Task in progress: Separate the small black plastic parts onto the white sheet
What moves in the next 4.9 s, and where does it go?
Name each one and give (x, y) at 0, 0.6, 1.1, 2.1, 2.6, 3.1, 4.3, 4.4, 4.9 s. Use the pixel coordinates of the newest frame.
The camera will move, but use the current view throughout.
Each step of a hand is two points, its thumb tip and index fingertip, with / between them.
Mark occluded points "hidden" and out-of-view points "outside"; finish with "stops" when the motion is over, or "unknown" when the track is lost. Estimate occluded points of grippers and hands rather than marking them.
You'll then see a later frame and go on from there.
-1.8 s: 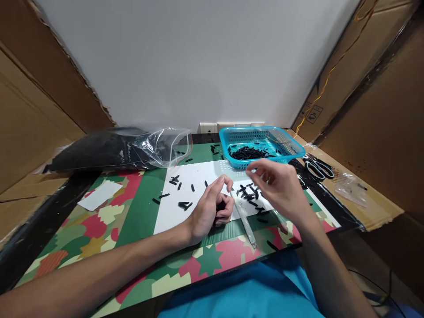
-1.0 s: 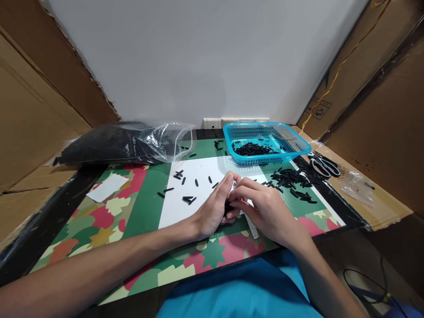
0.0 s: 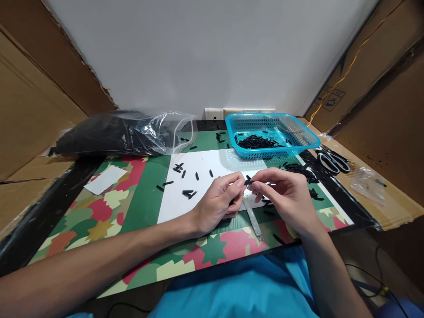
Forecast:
right hand: (251, 184)/(251, 185) (254, 180)/(252, 184) (253, 183)/(250, 174) (258, 185)/(257, 182) (254, 190)/(253, 187) (253, 192)/(254, 186) (253, 192)/(255, 186) (253, 192)/(255, 186) (254, 187)/(254, 190)

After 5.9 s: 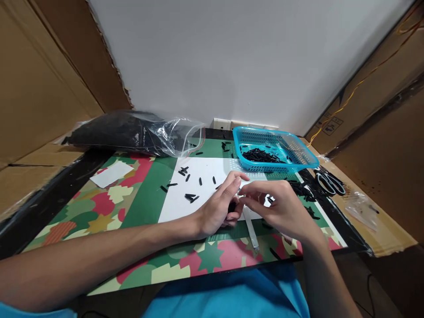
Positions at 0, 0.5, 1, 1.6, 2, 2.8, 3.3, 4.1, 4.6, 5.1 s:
small black plastic part: (238, 196) (248, 196) (252, 195) (251, 192) (252, 191) (251, 186) (250, 188) stops
left hand: (243, 176)/(248, 186) (251, 184)/(247, 200) (255, 188)/(239, 204) (252, 186)/(239, 203) (254, 188)/(240, 203) (249, 183)/(239, 199) (251, 183)/(237, 202) stops
right hand: (243, 197)/(240, 204) (253, 199)/(251, 202) (258, 195)/(255, 199) (258, 193)/(254, 196) (260, 193)/(255, 193) (259, 192)/(253, 184) (256, 193)/(248, 186) (255, 195)/(248, 190) (255, 195)/(251, 190) (256, 193)/(251, 193)

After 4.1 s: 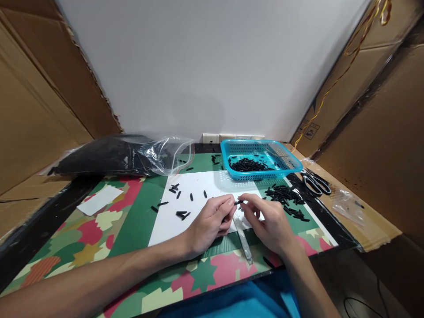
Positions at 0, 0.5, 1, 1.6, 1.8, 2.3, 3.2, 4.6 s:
right hand: (245, 207)/(238, 203) (246, 206)/(241, 202) (246, 204)/(241, 205) (248, 205)/(248, 208) stops

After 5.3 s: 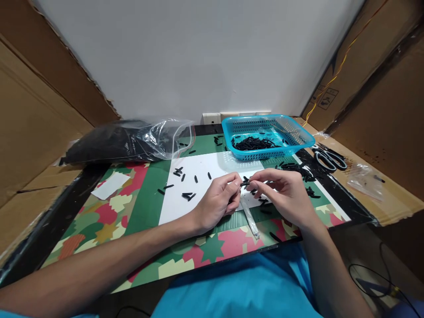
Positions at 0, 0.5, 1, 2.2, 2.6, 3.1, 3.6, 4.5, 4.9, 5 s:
left hand: (244, 178)/(239, 194) (243, 176)/(239, 191) (244, 180)/(240, 191) (247, 182)/(240, 193) (249, 184)/(241, 194) (245, 180)/(237, 195) (244, 180)/(236, 197) (235, 171)/(245, 185) stops
right hand: (250, 183)/(248, 185) (251, 185)/(247, 186) (246, 185)/(246, 190) (241, 193)/(246, 191) (243, 194)/(246, 194) (243, 194)/(245, 187) (246, 190)/(245, 189) (230, 205)/(225, 210) stops

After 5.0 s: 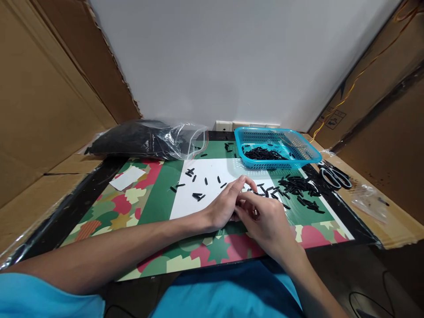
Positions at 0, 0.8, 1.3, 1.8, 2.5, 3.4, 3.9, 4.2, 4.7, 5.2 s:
handful of small black plastic parts: (234, 216) hidden hidden hidden (237, 206) (239, 206) hidden hidden hidden hidden
left hand: (250, 175)/(256, 192) (254, 182)/(242, 199) (251, 181)/(241, 198) (255, 182)/(242, 200) (248, 176)/(254, 189) (253, 178)/(253, 197) (262, 194)/(257, 200) (259, 191)/(254, 200) (257, 184)/(253, 198) (255, 183)/(254, 202)
right hand: (239, 205)/(235, 212) (259, 190)/(256, 195) (258, 190)/(257, 196) (257, 188)/(255, 196) (265, 186)/(263, 185) (247, 201)/(248, 206) (257, 187)/(259, 189) (258, 185)/(260, 193) (258, 187)/(259, 197) (260, 185)/(259, 190)

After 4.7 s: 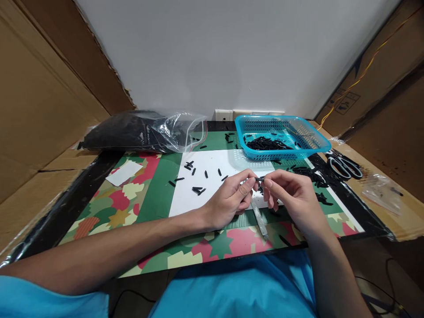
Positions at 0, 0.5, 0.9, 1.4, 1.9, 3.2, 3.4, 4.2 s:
left hand: (260, 178)/(255, 192) (257, 177)/(256, 196) (258, 177)/(259, 196) (260, 182)/(258, 200) (265, 187)/(250, 199) (264, 185)/(253, 202) (263, 183)/(252, 200) (259, 180)/(244, 200)

